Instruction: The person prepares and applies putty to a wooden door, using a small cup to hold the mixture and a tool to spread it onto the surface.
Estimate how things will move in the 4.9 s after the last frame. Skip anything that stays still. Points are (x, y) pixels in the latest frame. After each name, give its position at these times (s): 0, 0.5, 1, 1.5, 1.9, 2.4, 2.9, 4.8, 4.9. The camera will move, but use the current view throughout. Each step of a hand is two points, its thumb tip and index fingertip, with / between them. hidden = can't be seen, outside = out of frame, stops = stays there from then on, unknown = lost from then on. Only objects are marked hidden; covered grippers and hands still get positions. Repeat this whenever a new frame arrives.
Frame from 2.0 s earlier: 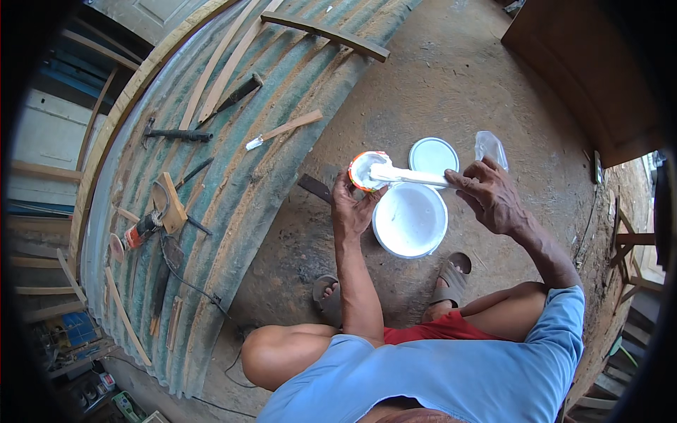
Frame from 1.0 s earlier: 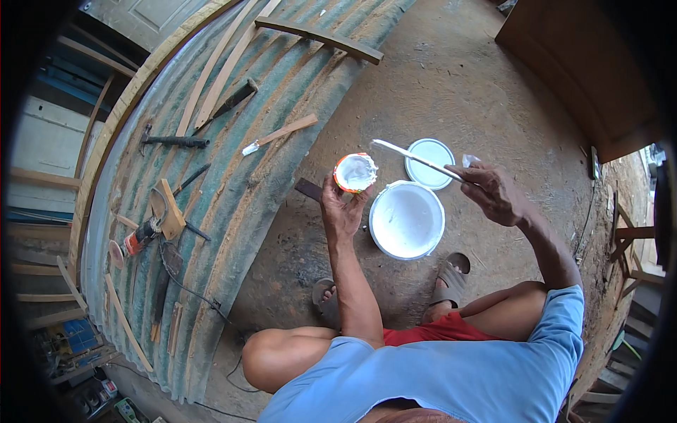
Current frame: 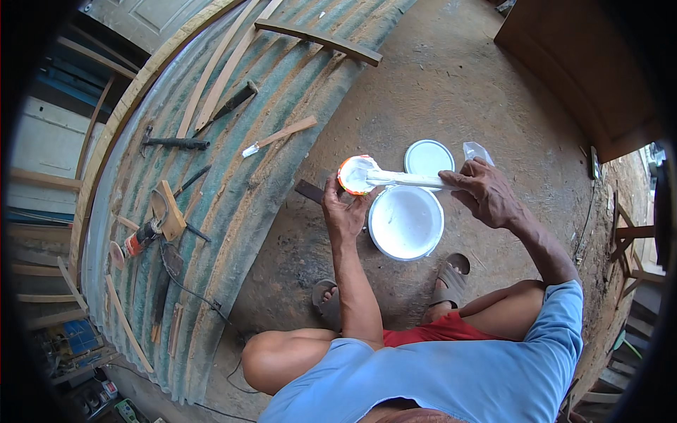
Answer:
small orange and white cup: (358, 176) (364, 174) (359, 174) (338, 179) (343, 177) (346, 180) (352, 181) (375, 180) (373, 179)
flat stick coated in white paste: (415, 181) (411, 185) (408, 182) (431, 162) (424, 156) (408, 174) (402, 219) (418, 186) (420, 187)
clear plastic bag: (477, 154) (457, 223) (456, 216) (478, 198) (471, 193) (473, 148) (461, 192) (480, 155) (479, 158)
left hand: (376, 187)/(353, 167) (379, 186)/(355, 166) (379, 188)/(357, 166) (351, 191)/(334, 165) (357, 194)/(339, 169) (350, 194)/(343, 168) (360, 199)/(344, 173) (383, 195)/(369, 173) (383, 193)/(367, 171)
right hand: (455, 194)/(442, 175) (446, 201)/(441, 210) (447, 197)/(442, 204) (468, 183)/(470, 185) (470, 177)/(457, 169) (463, 186)/(447, 170) (436, 218)/(422, 213) (466, 197)/(448, 188) (473, 197)/(453, 188)

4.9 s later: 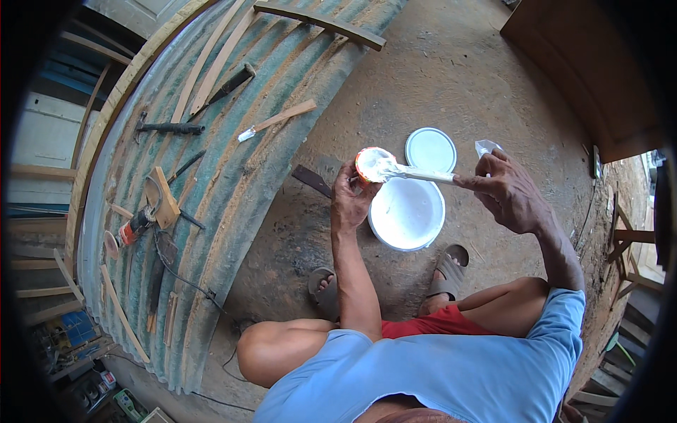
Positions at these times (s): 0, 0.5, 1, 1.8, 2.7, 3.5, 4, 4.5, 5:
small orange and white cup: (374, 166) (371, 160) (361, 158) (357, 159) (362, 160) (339, 160) (350, 162) (360, 162) (347, 160)
flat stick coated in white paste: (424, 176) (417, 168) (430, 156) (433, 143) (405, 173) (417, 166) (414, 172) (409, 170) (421, 152)
clear plastic bag: (487, 149) (468, 204) (485, 193) (474, 170) (455, 201) (489, 141) (462, 204) (456, 199) (473, 185)
left hand: (384, 181)/(368, 157) (382, 177)/(367, 152) (374, 176)/(363, 153) (369, 176)/(353, 151) (374, 176)/(358, 150) (350, 176)/(339, 153) (364, 180)/(346, 152) (371, 181)/(355, 151) (358, 178)/(343, 153)
right hand: (479, 189)/(459, 179) (463, 193)/(447, 176) (485, 184)/(468, 165) (478, 179)/(467, 168) (451, 193)/(443, 183) (467, 181)/(450, 160) (457, 189)/(449, 187) (455, 188)/(444, 183) (462, 175)/(461, 176)

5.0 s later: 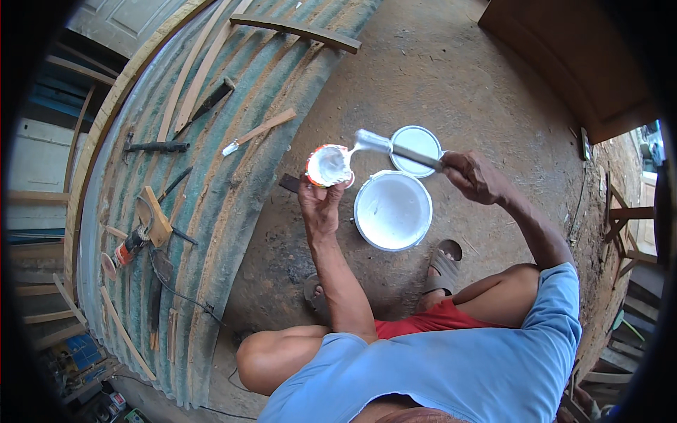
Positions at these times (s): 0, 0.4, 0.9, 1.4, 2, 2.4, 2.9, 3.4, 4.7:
small orange and white cup: (329, 166) (323, 170) (312, 186) (323, 190) (318, 185) (311, 181) (312, 179) (330, 190) (290, 191)
flat stick coated in white paste: (403, 152) (453, 118) (428, 121) (411, 119) (435, 91) (409, 140) (397, 151) (373, 105) (261, 189)
round white bucket lid: (416, 150) (416, 150) (416, 150) (411, 152) (418, 133) (404, 202) (392, 211) stops
clear plastic bag: (459, 181) (469, 173) (475, 151) (461, 141) (455, 149) (449, 199) (440, 181) (429, 160) (429, 96)
left hand: (341, 183)/(325, 159) (333, 186)/(317, 163) (328, 194)/(307, 180) (336, 199)/(319, 182) (332, 193)/(314, 176) (328, 190)/(304, 173) (331, 190)/(308, 169) (345, 212)/(327, 179) (307, 208)/(280, 178)
right hand: (446, 171)/(445, 172) (457, 149)/(465, 157) (445, 143)/(444, 139) (426, 139)/(428, 138) (436, 119)/(434, 116) (423, 176)/(425, 171) (417, 180)/(424, 174) (398, 126)/(402, 127) (370, 133)/(373, 103)

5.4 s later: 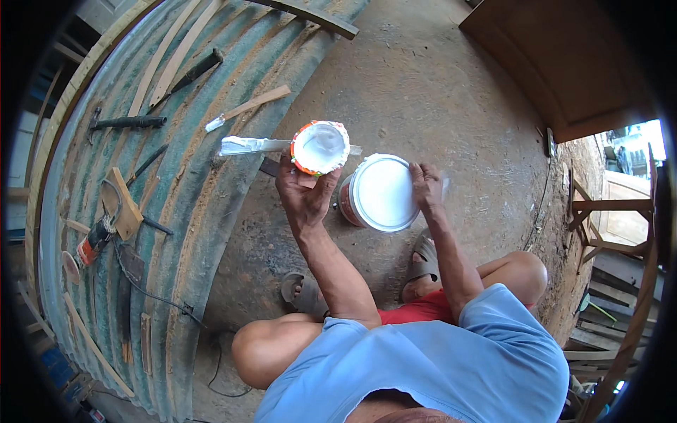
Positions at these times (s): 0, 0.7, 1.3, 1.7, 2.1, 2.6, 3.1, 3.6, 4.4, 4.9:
small orange and white cup: (319, 148) (326, 142) (338, 139) (370, 143) (348, 159) (612, 86) hidden hidden hidden hidden
flat stick coated in white paste: (287, 146) (289, 139) (296, 131) (342, 122) (330, 132) (373, 18) hidden hidden hidden (644, 251)
clear plastic bag: (444, 187) (431, 162) (414, 133) (456, 162) (455, 137) (505, 292) hidden hidden hidden hidden
left hand: (336, 167)/(311, 136) (342, 161)/(315, 130) (352, 157)/(324, 118) (379, 170)/(360, 123) (358, 157)/(339, 136) (657, 225)/(546, 4) unknown
right hand: (410, 162)/(414, 168) (395, 150)/(407, 135) (404, 134)/(410, 119) (448, 179)/(445, 155) (481, 107)/(463, 104) (513, 202)/(446, 233) unknown

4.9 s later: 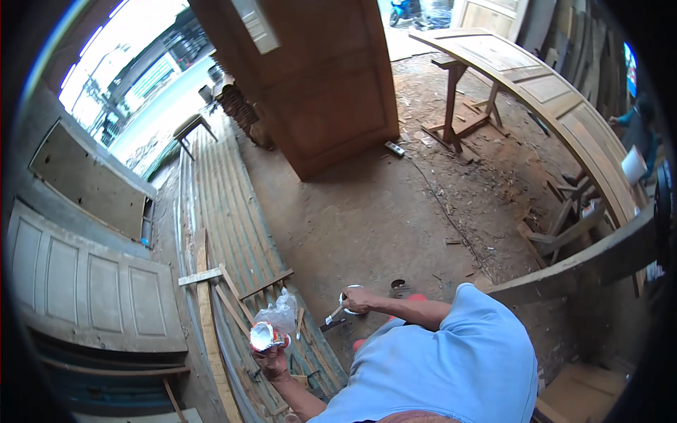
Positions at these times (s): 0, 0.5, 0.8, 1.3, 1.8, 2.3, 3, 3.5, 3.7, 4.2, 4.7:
small orange and white cup: (264, 337) (319, 273) (384, 233) (442, 274) (534, 338) (584, 373) (621, 355) (636, 332) hidden hidden hidden
flat stick coated in white paste: (334, 314) (378, 269) (443, 265) (474, 329) (461, 405) (506, 420) (537, 420) (551, 391) (561, 393) (623, 325) (618, 356)
clear plastic bag: (279, 313) (346, 257) (415, 224) (471, 282) (540, 357) (580, 391) (616, 373) hidden hidden hidden hidden
left hand: (274, 346)/(260, 328) (328, 284)/(317, 261) (393, 250)/(382, 223) (441, 293)/(446, 265) (525, 352)/(539, 332) (577, 382)/(587, 369) (618, 359)/(622, 352) unknown
right hand: (344, 303)/(346, 301) (398, 284)/(393, 283) (454, 285)/(455, 283) (468, 347)/(468, 346) (453, 414)/(451, 413) outside (531, 420)/(525, 421) (548, 400)/(545, 402) (564, 391)/(561, 393) (622, 337)/(617, 341) (616, 358)/(616, 359)

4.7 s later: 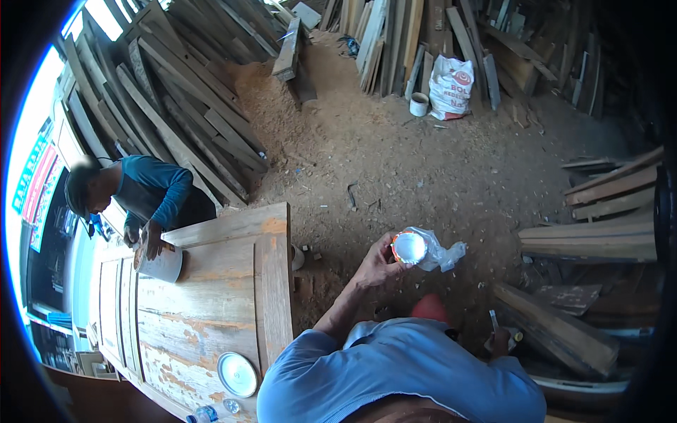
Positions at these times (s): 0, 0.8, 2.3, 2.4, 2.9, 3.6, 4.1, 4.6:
small orange and white cup: (408, 249) (353, 139) (332, 50) (326, 47) (316, 38) (307, 45) (305, 59) (305, 72)
flat stick coated in white paste: (494, 321) (308, 91) (271, 130) stops
clear plastic bag: (438, 252) (375, 129) (346, 44) (339, 40) (316, 33) (312, 41) (304, 52) (315, 70)
left hand: (413, 264)/(410, 239) (364, 143)/(349, 137) (334, 50)/(330, 50) (329, 47)/(326, 47) (319, 39)/(315, 38) (312, 45)/(306, 45) (314, 56)/(302, 61) (313, 68)/(296, 76)
right hand: (494, 328)/(493, 330) (359, 122)/(357, 127) (344, 43)/(337, 41) (339, 40)/(333, 39) (323, 31)/(327, 32) (307, 35)/(299, 40) (298, 47)/(296, 46) (304, 72)/(298, 72)

